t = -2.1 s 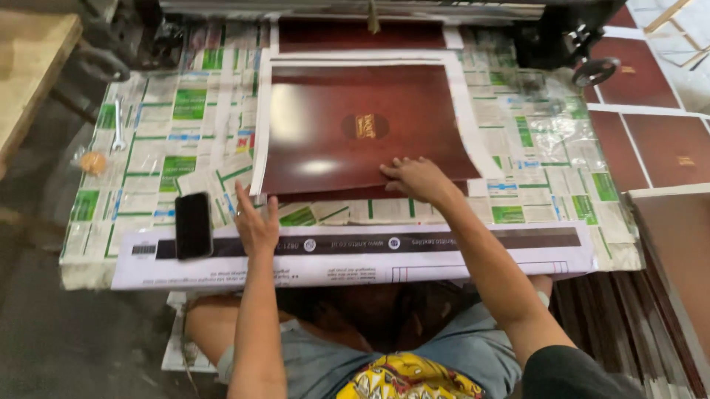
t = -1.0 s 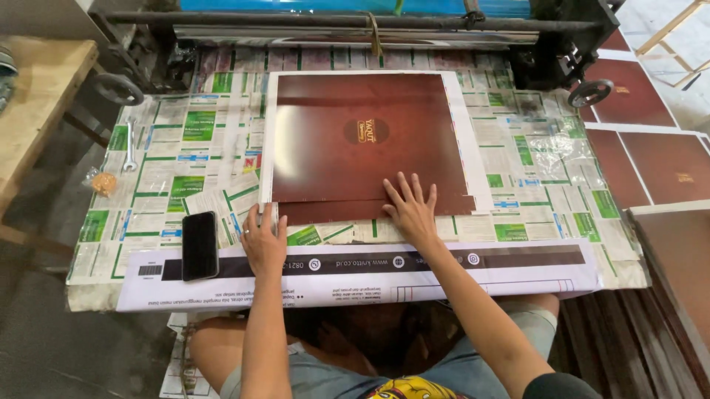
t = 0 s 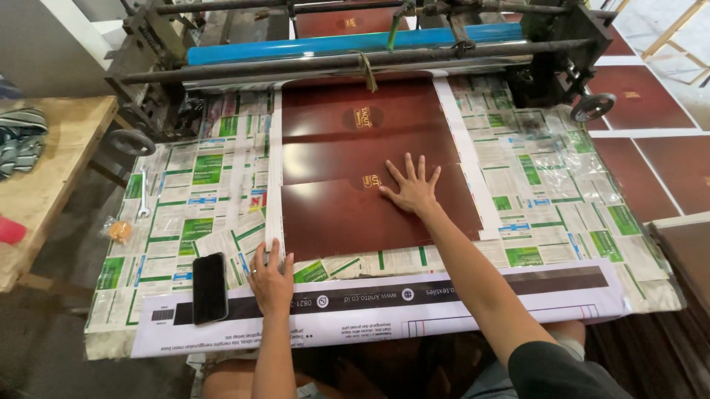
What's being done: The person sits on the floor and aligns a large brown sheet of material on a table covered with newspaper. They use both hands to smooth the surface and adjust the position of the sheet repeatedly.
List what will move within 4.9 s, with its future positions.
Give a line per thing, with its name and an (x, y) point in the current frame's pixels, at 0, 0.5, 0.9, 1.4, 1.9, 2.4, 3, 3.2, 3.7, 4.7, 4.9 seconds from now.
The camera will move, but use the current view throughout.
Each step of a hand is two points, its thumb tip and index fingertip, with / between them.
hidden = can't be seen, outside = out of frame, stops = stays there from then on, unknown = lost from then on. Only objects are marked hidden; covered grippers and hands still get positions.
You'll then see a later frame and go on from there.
brown printed sheet with gold logo: (375, 211) (375, 211) (367, 196) (360, 172) (367, 161) (364, 136) (353, 125) (353, 122) (353, 122) hidden hidden
brown printed sheet with gold logo: hidden hidden hidden (351, 237) (351, 237) (351, 237) (351, 237) (351, 237) (347, 211) (366, 172) (365, 158)
left hand: (291, 256)/(275, 243) (287, 256)/(270, 242) (288, 256)/(266, 245) (303, 261)/(272, 242) (304, 263)/(272, 243) (302, 262)/(272, 245) (306, 267)/(272, 249) (308, 266)/(273, 248) (304, 262)/(260, 244) (300, 265)/(274, 251) (300, 265)/(273, 250)
right hand: (379, 190)/(389, 161) (378, 232)/(383, 187) (405, 257)/(396, 227) (390, 235)/(389, 212) (384, 236)/(395, 203) (377, 210)/(389, 178) (378, 189)/(390, 158) (374, 214)/(384, 179) (386, 256)/(381, 222) (393, 241)/(402, 211) (386, 223)/(398, 192)

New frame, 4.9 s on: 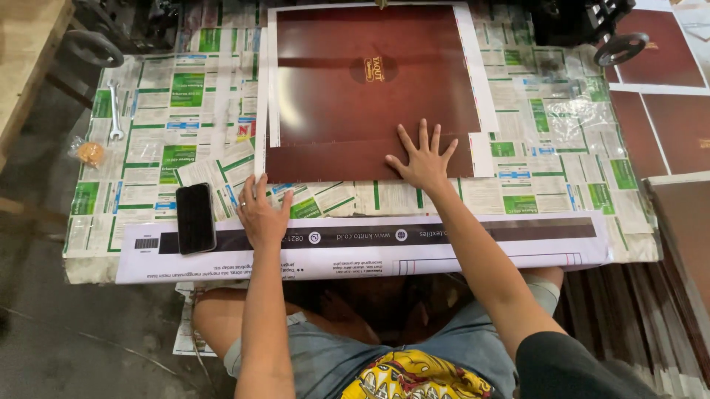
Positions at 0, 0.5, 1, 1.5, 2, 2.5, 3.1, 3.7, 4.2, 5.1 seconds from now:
brown printed sheet with gold logo: (374, 72) (365, 51) (365, 23) (365, 23) hidden hidden hidden hidden hidden hidden
brown printed sheet with gold logo: (372, 161) (372, 161) (372, 161) (366, 114) (369, 92) (367, 73) (360, 46) (372, 26) (372, 26) hidden
brown printed sheet with gold logo: hidden hidden hidden hidden hidden (354, 141) (354, 141) (354, 141) (379, 108) (375, 82)
left hand: (292, 193)/(264, 176) (288, 194)/(263, 179) (285, 190)/(261, 175) (278, 187)/(246, 166) (286, 192)/(270, 173) (284, 190)/(269, 172) (285, 193)/(269, 175) (286, 195)/(271, 173) (288, 190)/(252, 171) (288, 191)/(267, 174)
right hand: (386, 157)/(401, 125) (380, 140)/(397, 105) (375, 144)/(390, 106) (396, 187)/(392, 158) (401, 173)/(398, 151) (394, 166)/(404, 135) (390, 138)/(400, 105) (384, 133)/(399, 98) (395, 189)/(390, 159) (387, 178)/(399, 147)

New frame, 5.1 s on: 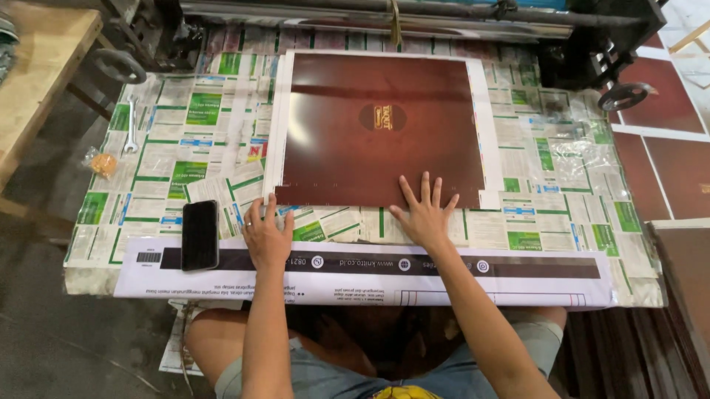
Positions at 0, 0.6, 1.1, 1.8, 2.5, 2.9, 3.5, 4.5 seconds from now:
brown printed sheet with gold logo: (382, 120) (384, 95) (381, 85) (395, 53) (395, 53) hidden hidden hidden
brown printed sheet with gold logo: (377, 197) (377, 197) (377, 197) (383, 149) (396, 127) (397, 127) (396, 127) (383, 118)
right hand: (390, 207)/(402, 177) (389, 176)/(404, 145) (386, 164)/(402, 133) (394, 222)/(394, 182) (405, 201)/(409, 178) (397, 214)/(412, 183) (397, 214)/(411, 183) (390, 195)/(403, 166)

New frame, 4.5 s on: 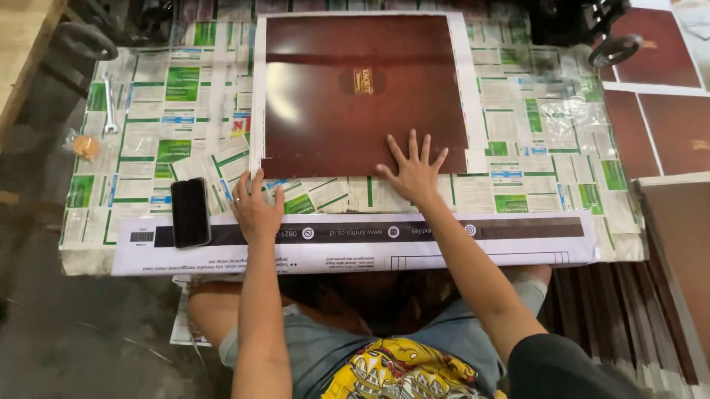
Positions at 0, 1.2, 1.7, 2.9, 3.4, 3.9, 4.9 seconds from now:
brown printed sheet with gold logo: (363, 83) (373, 24) (373, 24) hidden hidden hidden hidden
brown printed sheet with gold logo: (364, 164) (366, 117) (370, 108) (358, 79) (352, 56) (348, 37) (348, 37)
brown printed sheet with gold logo: hidden hidden (367, 164) (367, 164) (367, 164) (367, 164) (373, 83)
left hand: (280, 189)/(260, 171) (284, 196)/(264, 179) (281, 192)/(234, 171) (282, 195)/(262, 177) stops
right hand: (377, 166)/(390, 136) (369, 190)/(378, 146) (391, 165)/(384, 149) (378, 161)/(391, 131) (377, 138)/(391, 106) (379, 125)/(396, 92) (392, 144)/(398, 126)

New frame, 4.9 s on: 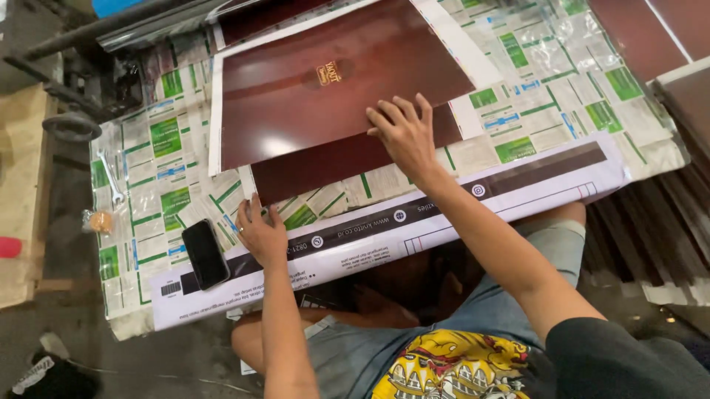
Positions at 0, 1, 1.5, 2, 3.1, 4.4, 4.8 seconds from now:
brown printed sheet with gold logo: (330, 75) (324, 53) (316, 35) (314, 34) hidden hidden hidden
brown printed sheet with gold logo: (349, 158) (349, 158) (349, 158) (329, 117) (312, 92) (320, 58) (318, 57)
left hand: (274, 207)/(256, 195) (276, 212)/(259, 200) (275, 212)/(260, 199) (282, 213)/(262, 206) (279, 211)/(257, 194) (281, 208)/(261, 179) (280, 204)/(267, 180)
right hand: (370, 130)/(370, 110) (359, 142)/(365, 106) (351, 119)/(357, 81) (369, 141)/(373, 110) (386, 158)/(382, 130) (369, 135)/(372, 104) (366, 135)/(369, 106)

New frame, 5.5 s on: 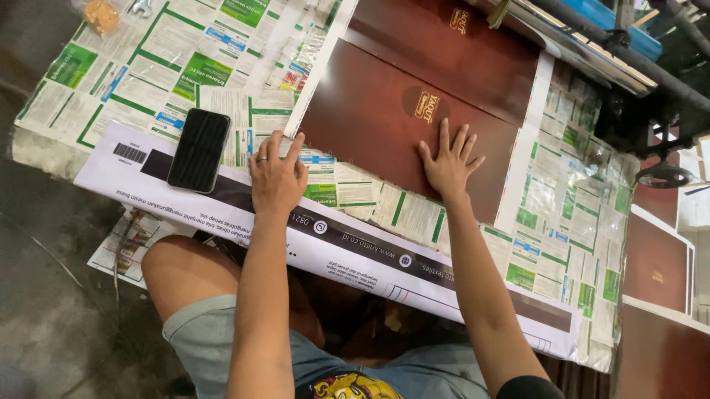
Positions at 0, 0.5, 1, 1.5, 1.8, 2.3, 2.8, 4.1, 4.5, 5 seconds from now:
brown printed sheet with gold logo: (413, 124) (438, 131) (437, 120) (449, 100) (451, 82) (453, 67) (464, 49) hidden hidden hidden
brown printed sheet with gold logo: hidden hidden hidden (536, 203) (536, 203) (536, 203) (536, 203) (490, 154) (503, 128) (497, 109)
left hand: (299, 164)/(300, 135) (310, 165)/(288, 134) (304, 171)/(296, 152) (301, 171)/(296, 149) (301, 171)/(296, 148) (300, 174)/(295, 150) (302, 171)/(296, 146) (311, 172)/(307, 147) (311, 183)/(308, 156) (310, 182)/(307, 154)
right hand: (419, 145)/(445, 121) (412, 213)/(426, 179) (413, 202)/(421, 176) (406, 189)/(430, 162) (410, 165)/(436, 136) (415, 146)/(442, 116) (403, 161)/(434, 128) (402, 218)/(427, 189) (413, 185)/(438, 157) (416, 168)/(441, 137)

